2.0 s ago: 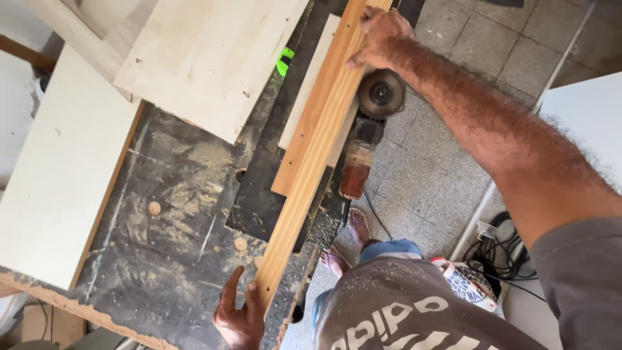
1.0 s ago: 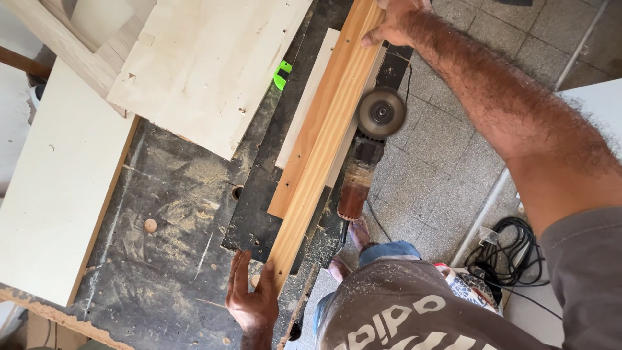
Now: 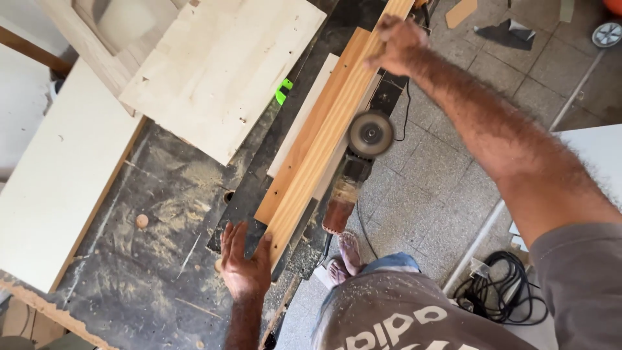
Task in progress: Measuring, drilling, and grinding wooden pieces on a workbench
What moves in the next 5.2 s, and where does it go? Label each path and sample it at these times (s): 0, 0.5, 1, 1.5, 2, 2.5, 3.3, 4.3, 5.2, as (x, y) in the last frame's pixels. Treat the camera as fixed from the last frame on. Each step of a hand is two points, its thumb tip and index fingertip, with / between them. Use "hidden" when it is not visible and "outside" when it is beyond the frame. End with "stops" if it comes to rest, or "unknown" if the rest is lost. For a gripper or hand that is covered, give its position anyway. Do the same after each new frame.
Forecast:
long pale pine slat: (335, 131) (335, 129) (344, 117) (357, 88) (381, 49) (388, 42) (393, 30) (388, 38) (406, 4)
left hand: (270, 235)/(246, 225) (271, 236)/(247, 224) (278, 221)/(252, 212) (292, 197)/(265, 189) (293, 192)/(262, 188) (281, 193)/(245, 190) (278, 193)/(242, 194) (287, 169)/(245, 185) (311, 127)/(271, 139)
right hand: (358, 66)/(373, 27) (364, 77)/(374, 24) (370, 68)/(379, 20) (383, 48)/outside (400, 48)/(380, 5) (412, 33)/(388, 12) (406, 35)/(390, 13) (416, 22)/outside outside

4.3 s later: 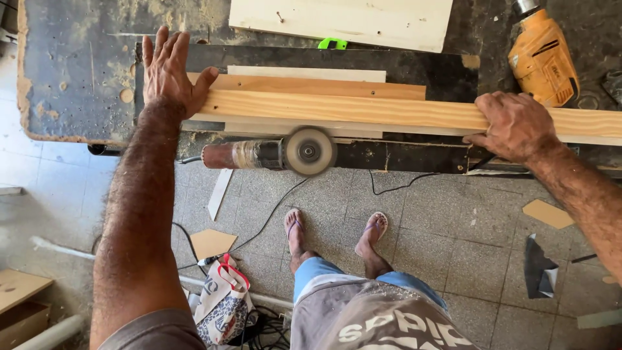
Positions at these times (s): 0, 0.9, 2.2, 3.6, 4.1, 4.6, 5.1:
long pale pine slat: (418, 114) (466, 116) (500, 129) (526, 124) (539, 134) (549, 181) (556, 338)
left hand: (217, 66)/(186, 31) (269, 69)/(242, 34) (335, 74)/(308, 39) (363, 77)/(335, 40) (399, 80)/(374, 46) (515, 195)/(524, 142) (537, 332)/(541, 320)
right hand: (464, 142)/(483, 109) (508, 145)/(532, 115) (563, 160)/(583, 128) (586, 153)/(608, 115) (612, 164)/outside outside unknown

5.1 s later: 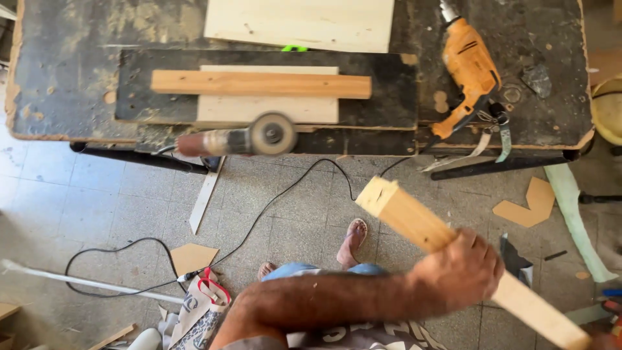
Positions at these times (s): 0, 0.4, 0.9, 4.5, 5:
long pale pine slat: (486, 272) (285, 324) (157, 288) (89, 89) (104, 90)
left hand: (471, 271)/(473, 258) (211, 342)/(222, 304) (125, 306)/(121, 260) unknown

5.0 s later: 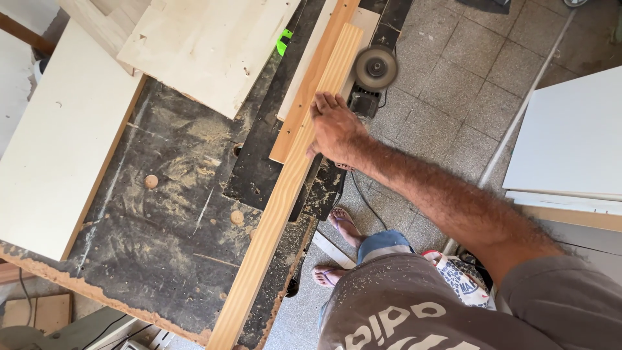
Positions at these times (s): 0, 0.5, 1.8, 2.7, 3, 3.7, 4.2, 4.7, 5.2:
long pale pine slat: (284, 199) (290, 182) (298, 163) (309, 140) (310, 137) (303, 155) (303, 159) (312, 138) (323, 110)
right hand: (304, 162)/(312, 107) (320, 127)/(328, 67) (342, 66)/(358, 29) (361, 27)/outside (362, 19)/outside (344, 53)/(358, 2) (348, 46)/outside (361, 15)/outside outside

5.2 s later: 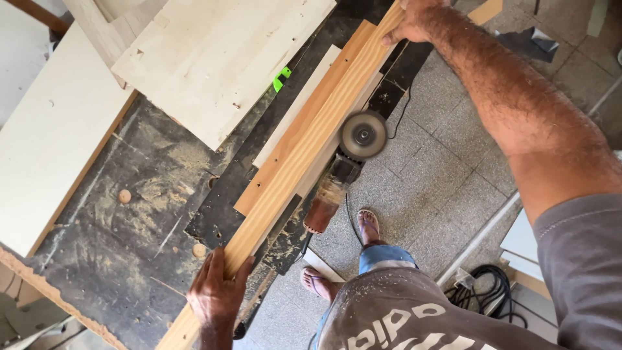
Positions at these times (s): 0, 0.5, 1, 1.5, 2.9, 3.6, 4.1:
long pale pine slat: (296, 167) (319, 141) (325, 132) (338, 109) (364, 73) (402, 18) outside
left hand: (252, 259)/(222, 248) (265, 242)/(239, 236) (267, 237)/(238, 223) (270, 233)/(245, 217) (285, 211)/(258, 199) (348, 120)/(323, 117) (372, 84)/(347, 81)
right hand: (379, 43)/outside (395, 36)/outside (387, 58)/(369, 23) (393, 49)/(374, 23) (411, 40)/(393, 11) outside outside

